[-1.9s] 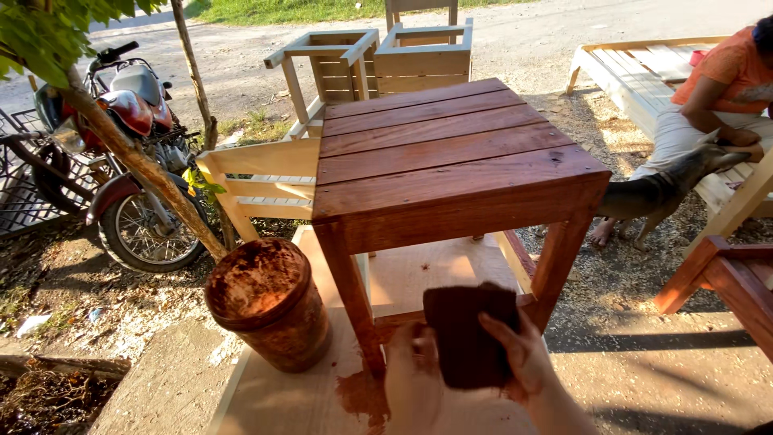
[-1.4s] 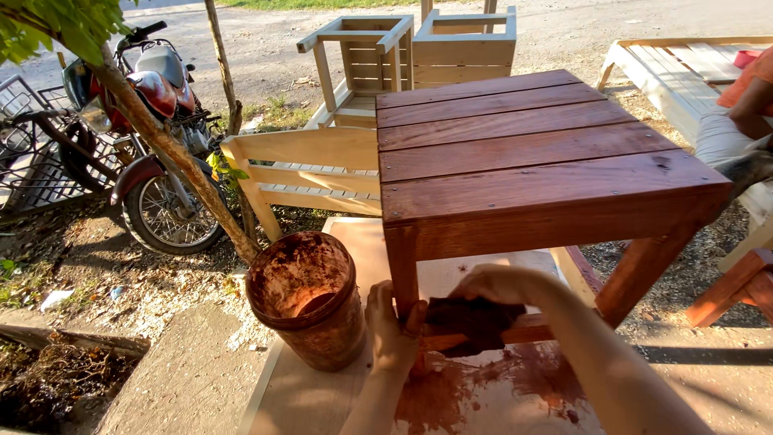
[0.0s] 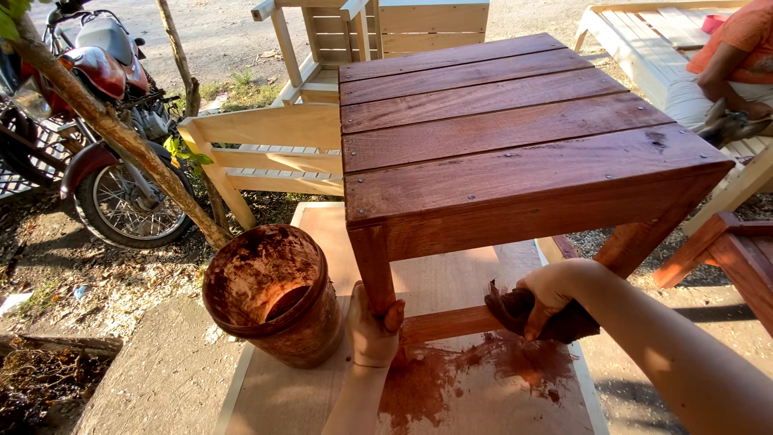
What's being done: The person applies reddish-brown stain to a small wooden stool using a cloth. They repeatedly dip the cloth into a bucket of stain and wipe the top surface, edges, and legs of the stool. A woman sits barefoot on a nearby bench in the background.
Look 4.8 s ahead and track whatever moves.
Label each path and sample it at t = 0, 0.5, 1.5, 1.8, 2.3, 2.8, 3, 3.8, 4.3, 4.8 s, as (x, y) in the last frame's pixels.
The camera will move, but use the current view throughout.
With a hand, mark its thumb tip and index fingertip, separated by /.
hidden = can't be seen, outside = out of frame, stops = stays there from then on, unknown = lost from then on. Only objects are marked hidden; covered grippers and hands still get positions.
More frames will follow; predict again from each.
dark stain-soaked cloth: (540, 315) (495, 323) (459, 332) (540, 320) (534, 315) (537, 324) (524, 320) (434, 340) (519, 324) (440, 322)
right hand: (532, 343)/(523, 310) (480, 349)/(470, 321) (460, 359)/(450, 309) (543, 343)/(537, 318) (541, 332)/(556, 302) (526, 342)/(532, 320) (513, 326)/(518, 301) (407, 324)/(430, 309) (496, 281)/(520, 291) (399, 339)/(412, 301)

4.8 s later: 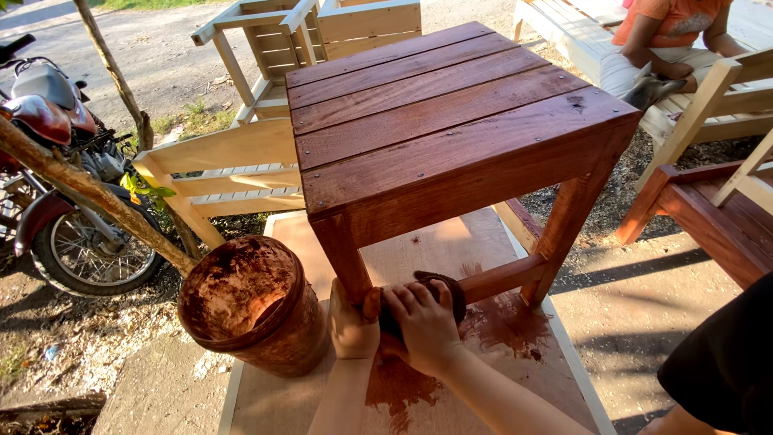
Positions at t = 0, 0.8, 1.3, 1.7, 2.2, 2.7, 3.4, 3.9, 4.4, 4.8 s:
dark stain-soaked cloth: (423, 304) (520, 286) (488, 293) (461, 333) (437, 318) (437, 306) (401, 334) (408, 354) (438, 341) (405, 353)
left hand: (376, 283)/(359, 282) (383, 281)/(368, 283) (386, 284)/(372, 285) (385, 288)/(371, 282) (374, 314)/(369, 289) (375, 310)/(368, 288) (379, 331)/(361, 298) (377, 336)/(360, 298) (373, 336)/(359, 308) (374, 331)/(373, 317)
right hand: (386, 328)/(394, 289) (540, 281)/(563, 254) (457, 298)/(493, 285) (429, 337)/(445, 316) (399, 330)/(390, 284) (423, 345)/(422, 331) (386, 364)/(378, 330) (394, 364)/(399, 346) (436, 330)/(432, 339) (386, 364)/(394, 329)

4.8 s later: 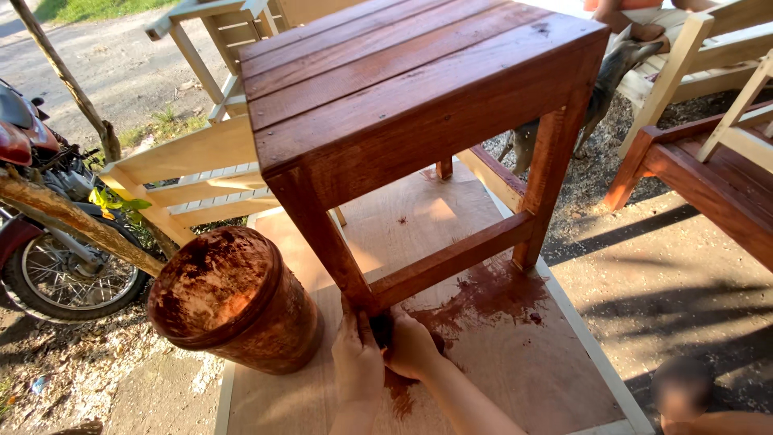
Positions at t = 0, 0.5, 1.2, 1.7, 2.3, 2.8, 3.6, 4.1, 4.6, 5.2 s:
dark stain-soaked cloth: (399, 334) (436, 351) (463, 308) (505, 308) (505, 293) (501, 305) (359, 233) (399, 265) (336, 186) (389, 314)
left hand: (363, 313)/(361, 300) (366, 327)/(350, 307) (468, 286)/(450, 276) (502, 285)/(500, 273) (494, 264)/(487, 257) (504, 286)/(497, 271) (285, 237)/(322, 220) (291, 234)/(322, 220) (284, 237)/(316, 223) (321, 274)/(339, 259)
right hand: (379, 346)/(385, 311) (427, 354)/(431, 325) (533, 248)/(530, 228) (510, 249)/(500, 242) (510, 242)/(498, 230) (523, 270)/(507, 270) (337, 242)/(368, 194) (373, 274)/(395, 241) (333, 219)/(309, 167) (377, 328)/(354, 311)

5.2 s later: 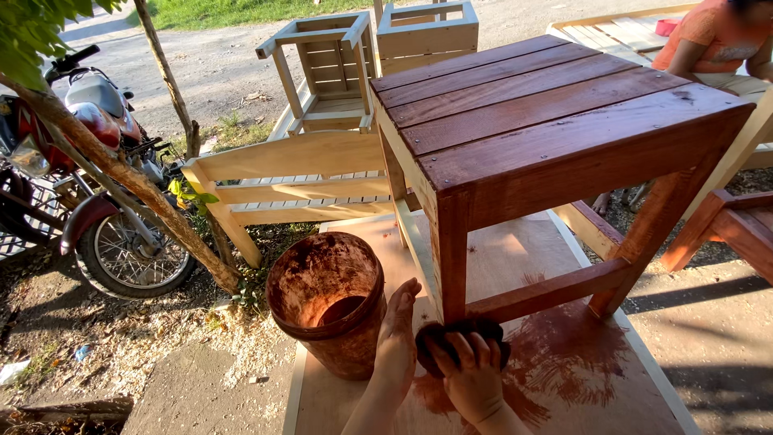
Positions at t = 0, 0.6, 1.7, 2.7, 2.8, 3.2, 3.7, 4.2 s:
dark stain-soaked cloth: (459, 344) (454, 371) (468, 332) (481, 350) (524, 349) (541, 326) (572, 279) (581, 258)
small red-stained wooden stool: (537, 179) (537, 179) (537, 179) (537, 179) (537, 179) (546, 183) (513, 185) (503, 192)
left hand: (402, 295)/(415, 283) (403, 289)/(415, 279) (390, 274)/(402, 260) (410, 279)/(422, 262) (409, 273)/(423, 254) (398, 264)/(407, 248) (511, 291)/(490, 271) (565, 303)/(541, 263)
right hand: (444, 357)/(425, 337) (461, 397)/(439, 340) (463, 342)/(462, 301) (467, 352)/(484, 315) (519, 330)/(549, 305) (547, 290)/(562, 273) (564, 243)/(562, 228) (567, 225)/(564, 210)

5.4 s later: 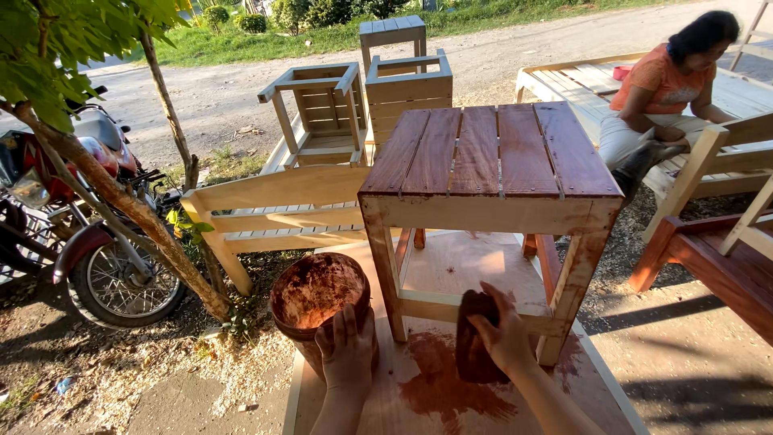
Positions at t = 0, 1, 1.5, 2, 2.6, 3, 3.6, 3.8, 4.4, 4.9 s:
dark stain-soaked cloth: (481, 338) (523, 371) (497, 269) (425, 244) (576, 252) (645, 274) (443, 218) (439, 234) (442, 238) (610, 236)
left hand: (362, 326)/(369, 296) (394, 305)/(384, 277) (385, 226)/(410, 223) (386, 233)/(408, 220) (386, 239)/(411, 231) (387, 237)/(410, 229) (393, 238)/(409, 228) (394, 236)/(403, 216) (381, 218)/(408, 211) (376, 222)/(397, 213)
right hand: (467, 308)/(481, 275) (498, 350)/(481, 324) (493, 259)/(514, 248) (411, 273)/(382, 258) (559, 265)/(533, 252) (612, 264)/(630, 238) (414, 237)/(400, 213) (412, 283)/(396, 239) (412, 257)/(392, 251) (586, 259)/(581, 230)

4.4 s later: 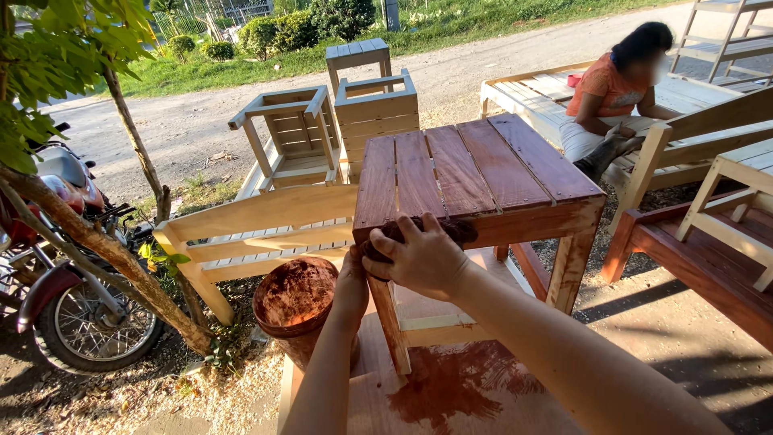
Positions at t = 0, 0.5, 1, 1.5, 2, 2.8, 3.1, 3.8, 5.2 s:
dark stain-soaked cloth: (411, 244) (558, 228) (449, 228) (417, 237) (547, 215) (581, 241) (584, 210) (542, 268) (506, 228)
small red-stained wooden stool: (473, 232) (473, 232) (473, 232) (473, 232) (473, 232) (473, 232) (473, 232) (473, 232) (449, 212)
left hand: (352, 230)/(378, 222) (348, 235)/(368, 225) (350, 235)/(367, 225) (355, 240)/(370, 230) (349, 239)/(366, 231) (347, 236)/(364, 227) (362, 243)/(327, 228) (444, 254)/(432, 208) (365, 224)/(301, 233)
right hand: (385, 264)/(366, 261) (541, 251)/(533, 225) (427, 253)/(418, 233) (397, 252)/(368, 259) (527, 228)/(513, 220) (557, 261)/(555, 224) (555, 219)/(581, 191) (527, 281)/(531, 256) (490, 242)/(496, 209)

